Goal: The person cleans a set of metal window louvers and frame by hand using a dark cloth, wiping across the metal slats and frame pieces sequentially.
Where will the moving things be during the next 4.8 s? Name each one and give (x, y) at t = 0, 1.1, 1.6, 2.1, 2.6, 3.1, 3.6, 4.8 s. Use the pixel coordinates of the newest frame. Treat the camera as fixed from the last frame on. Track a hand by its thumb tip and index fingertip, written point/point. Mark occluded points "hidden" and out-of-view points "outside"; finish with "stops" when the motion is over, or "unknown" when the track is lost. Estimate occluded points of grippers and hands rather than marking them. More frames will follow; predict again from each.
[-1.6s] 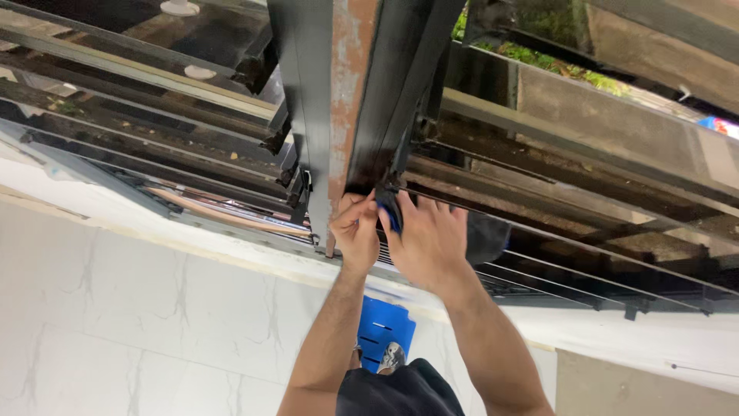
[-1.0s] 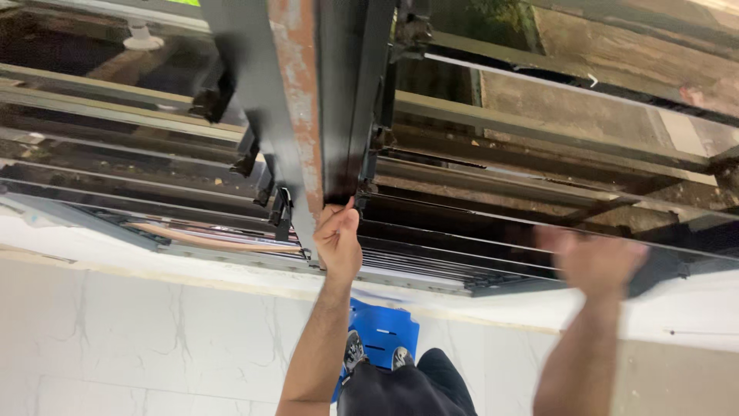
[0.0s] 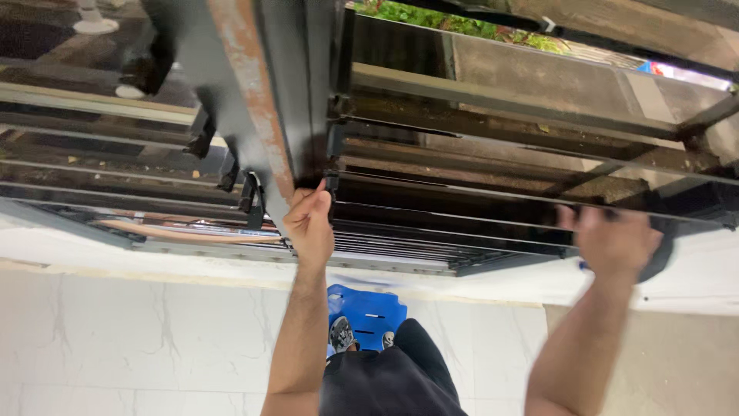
dark cleaning cloth: (656, 247) (429, 208) (450, 215) (509, 217) (600, 233) (567, 230) (427, 200) (451, 209)
left hand: (326, 196)/(326, 184) (322, 194)/(327, 182) (327, 196)/(330, 189) (326, 197)/(330, 191) (325, 195)/(328, 188) (328, 198)/(329, 189) (328, 196)/(327, 184) (316, 194)/(326, 202)
right hand: (540, 213)/(554, 205) (335, 218)/(340, 179) (369, 197)/(382, 189) (408, 197)/(420, 197) (493, 197)/(501, 199) (465, 192)/(479, 199) (344, 181)/(354, 175) (358, 209)/(357, 189)

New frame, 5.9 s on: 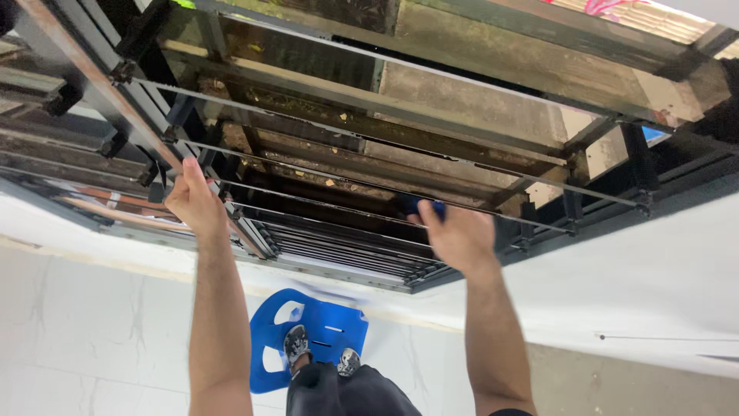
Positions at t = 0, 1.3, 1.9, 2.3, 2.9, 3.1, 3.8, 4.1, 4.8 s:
dark cleaning cloth: (427, 209) (466, 228) (466, 235) (368, 213) (294, 196) (441, 231) (294, 188) (297, 189) (400, 208)
left hand: (186, 162)/(209, 181) (216, 173)/(222, 167) (219, 173)/(223, 167) (218, 174)/(222, 168) (219, 176)/(225, 174) (221, 178)/(225, 174) (218, 177)/(220, 170) (216, 181)/(219, 171) (206, 179)/(218, 180)
right hand: (420, 205)/(428, 201) (385, 197)/(390, 196) (381, 200)/(405, 207) (299, 202)/(314, 176) (206, 172)/(233, 178) (361, 197)/(378, 209) (193, 178)/(214, 161) (195, 187)/(213, 160) (308, 231)/(308, 189)

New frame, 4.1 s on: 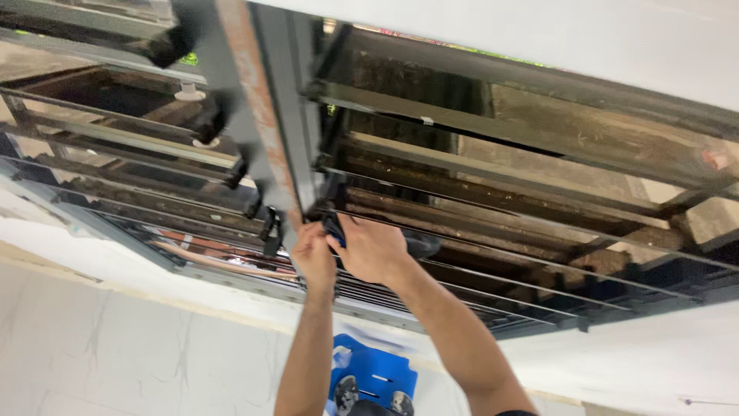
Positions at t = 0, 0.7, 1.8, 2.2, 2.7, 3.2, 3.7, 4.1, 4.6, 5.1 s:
dark cleaning cloth: (418, 245) (515, 264) (367, 248) (637, 312) (461, 266) (483, 272) (607, 304) (490, 276) (562, 288) (410, 245)
left hand: (324, 233)/(327, 224) (316, 232)/(324, 232) (286, 244)/(315, 224) (294, 243)/(304, 227) (279, 239)/(307, 224) (306, 233)/(313, 229) (310, 232)/(318, 241) (304, 234)/(313, 233) (313, 231)/(319, 231) (316, 229)/(324, 220)
right hand: (333, 243)/(342, 218) (433, 284)/(431, 246) (373, 280)/(364, 247) (533, 284)/(537, 273) (383, 281)/(379, 251) (399, 261)/(402, 245) (513, 266)/(522, 274) (423, 261)/(428, 251) (470, 256)/(478, 245) (325, 237)/(332, 209)

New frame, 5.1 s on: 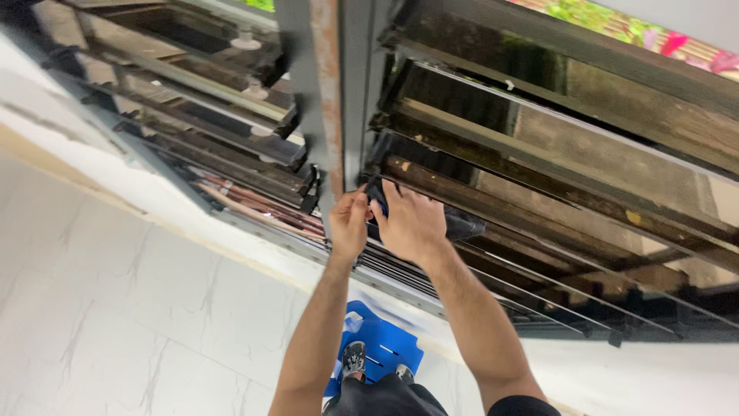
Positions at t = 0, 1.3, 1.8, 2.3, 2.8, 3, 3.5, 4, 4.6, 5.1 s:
dark cleaning cloth: (457, 224) (491, 252) (662, 335) (678, 327) (507, 252) (498, 253) (627, 315) (437, 226) (583, 293) (434, 227)
left hand: (361, 196)/(369, 188) (354, 195)/(349, 185) (347, 201)/(347, 197) (351, 206)/(349, 197) (363, 199)/(359, 187) (347, 201)/(359, 190) (355, 199)/(358, 196) stops
right hand: (373, 201)/(385, 175) (499, 267)/(499, 241) (572, 284)/(572, 286) (594, 291)/(594, 293) (505, 263)/(512, 264) (419, 232)/(427, 205) (531, 261)/(540, 254) (355, 196)/(367, 183) (499, 240)/(521, 236) (357, 217)/(367, 189)

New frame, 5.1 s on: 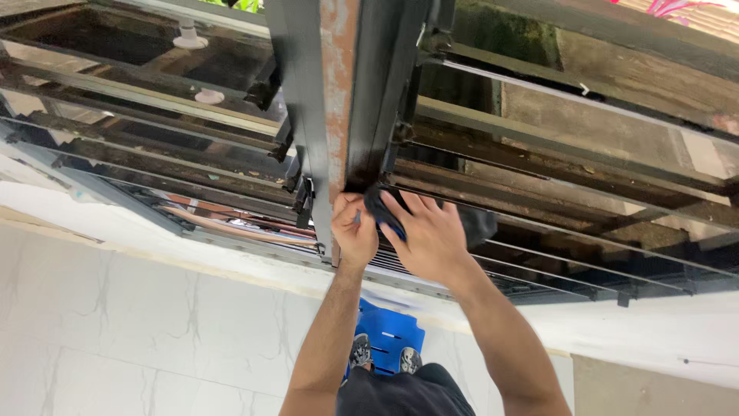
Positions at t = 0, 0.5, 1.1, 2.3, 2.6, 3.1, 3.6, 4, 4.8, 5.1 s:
dark cleaning cloth: (471, 224) (680, 270) (567, 252) (546, 237) (727, 288) (530, 234) outside (510, 223) (508, 228) (487, 230)
right hand: (383, 227)/(386, 193) (577, 222)/(608, 226) (478, 220)/(486, 236) (462, 232)/(457, 201) (611, 237)/(617, 235) (446, 225)/(439, 205) (668, 258)/(672, 259) (420, 216)/(427, 188) (415, 208)/(420, 181) (390, 219)/(396, 185)

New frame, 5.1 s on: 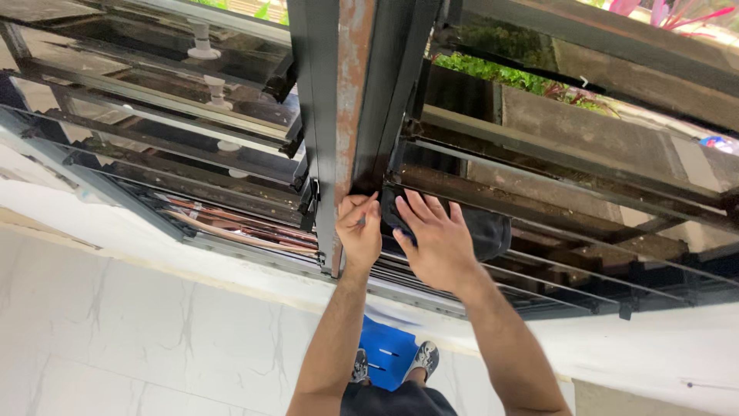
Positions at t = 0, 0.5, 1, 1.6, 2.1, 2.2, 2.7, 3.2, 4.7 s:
dark cleaning cloth: (483, 233) (481, 229) (683, 296) (613, 264) (501, 229) (513, 233) (512, 236) (486, 223) (593, 264)
right hand: (395, 221)/(401, 191) (388, 214)/(397, 186) (578, 234)/(592, 224) (508, 225)/(518, 226) (417, 205)/(423, 189) (422, 218)/(428, 192) (422, 204)/(427, 184) (396, 198)/(400, 188) (497, 231)/(508, 229)

